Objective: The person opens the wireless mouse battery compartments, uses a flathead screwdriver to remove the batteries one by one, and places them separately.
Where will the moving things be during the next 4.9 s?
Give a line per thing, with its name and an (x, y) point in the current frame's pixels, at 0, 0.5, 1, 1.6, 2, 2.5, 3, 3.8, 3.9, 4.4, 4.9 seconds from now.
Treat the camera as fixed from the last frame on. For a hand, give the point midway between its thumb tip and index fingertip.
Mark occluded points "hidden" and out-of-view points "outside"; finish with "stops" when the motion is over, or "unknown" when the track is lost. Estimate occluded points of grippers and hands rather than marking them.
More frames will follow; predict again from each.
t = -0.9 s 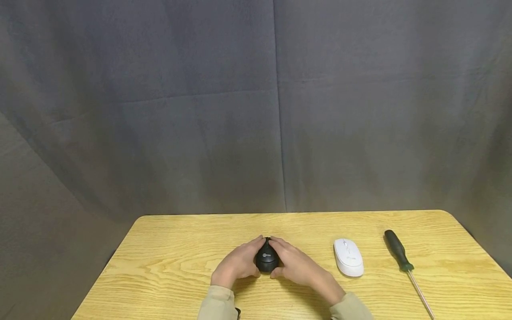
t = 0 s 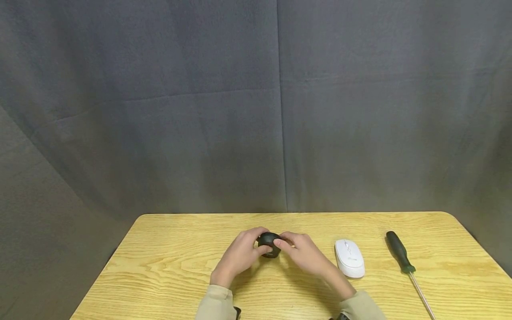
black wireless mouse: (270, 244) (273, 243) (278, 240) (278, 240) (277, 241) (276, 241) (279, 240) stops
black battery cover: hidden (275, 231) (278, 225) (279, 225) (278, 226) (279, 226) (280, 224) stops
left hand: (272, 237) (275, 226) stops
right hand: (273, 236) (278, 228) (282, 222) (281, 224) (281, 224) (281, 225) (281, 224) stops

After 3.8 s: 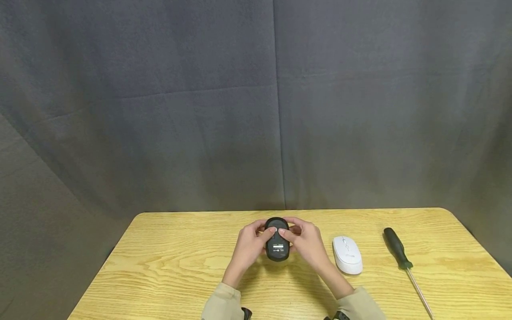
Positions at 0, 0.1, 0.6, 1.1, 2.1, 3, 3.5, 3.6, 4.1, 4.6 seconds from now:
black battery cover: (278, 223) (279, 223) (281, 224) (281, 222) (286, 217) (301, 222) (299, 246) (299, 248) (299, 254) (299, 254)
right hand: (280, 222) (280, 222) (282, 222) (283, 220) (287, 216) (302, 217) (297, 240) (298, 243) stops

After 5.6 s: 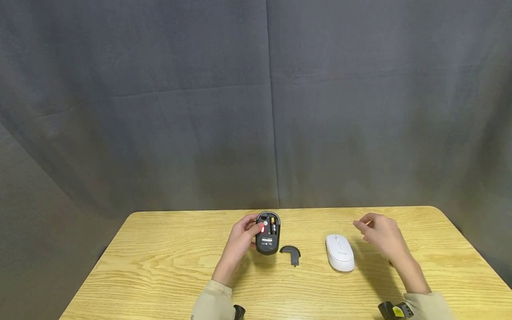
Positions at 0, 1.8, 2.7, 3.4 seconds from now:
green-handled screwdriver: hidden (394, 260) (385, 235) hidden
right hand: (352, 220) (382, 249) (375, 225) unknown

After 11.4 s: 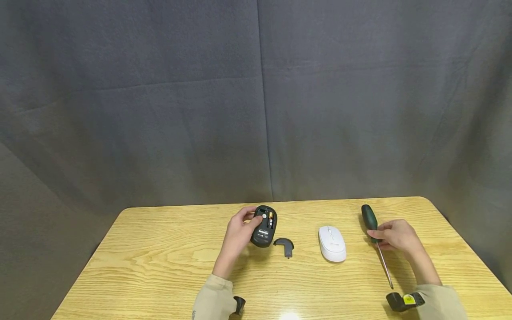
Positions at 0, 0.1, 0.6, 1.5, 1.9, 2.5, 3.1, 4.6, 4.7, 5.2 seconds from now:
right hand: (366, 228) (367, 229) (370, 231) (361, 206) (335, 203) (295, 210) (276, 211) stops

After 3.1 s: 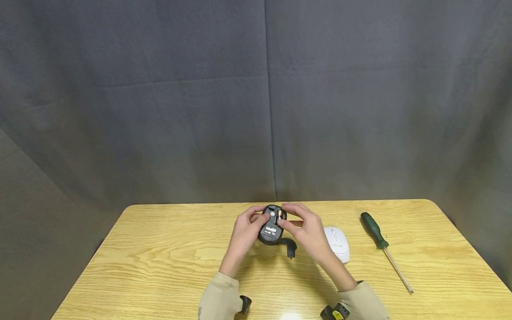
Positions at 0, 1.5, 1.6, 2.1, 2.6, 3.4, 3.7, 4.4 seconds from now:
black and gold battery: (279, 217) (282, 220) (282, 220) (281, 218) (283, 222) (283, 221) (285, 220) (290, 223)
right hand: (279, 211) (282, 214) (283, 214) (279, 213) (280, 216) (283, 211) (287, 209) (289, 208)

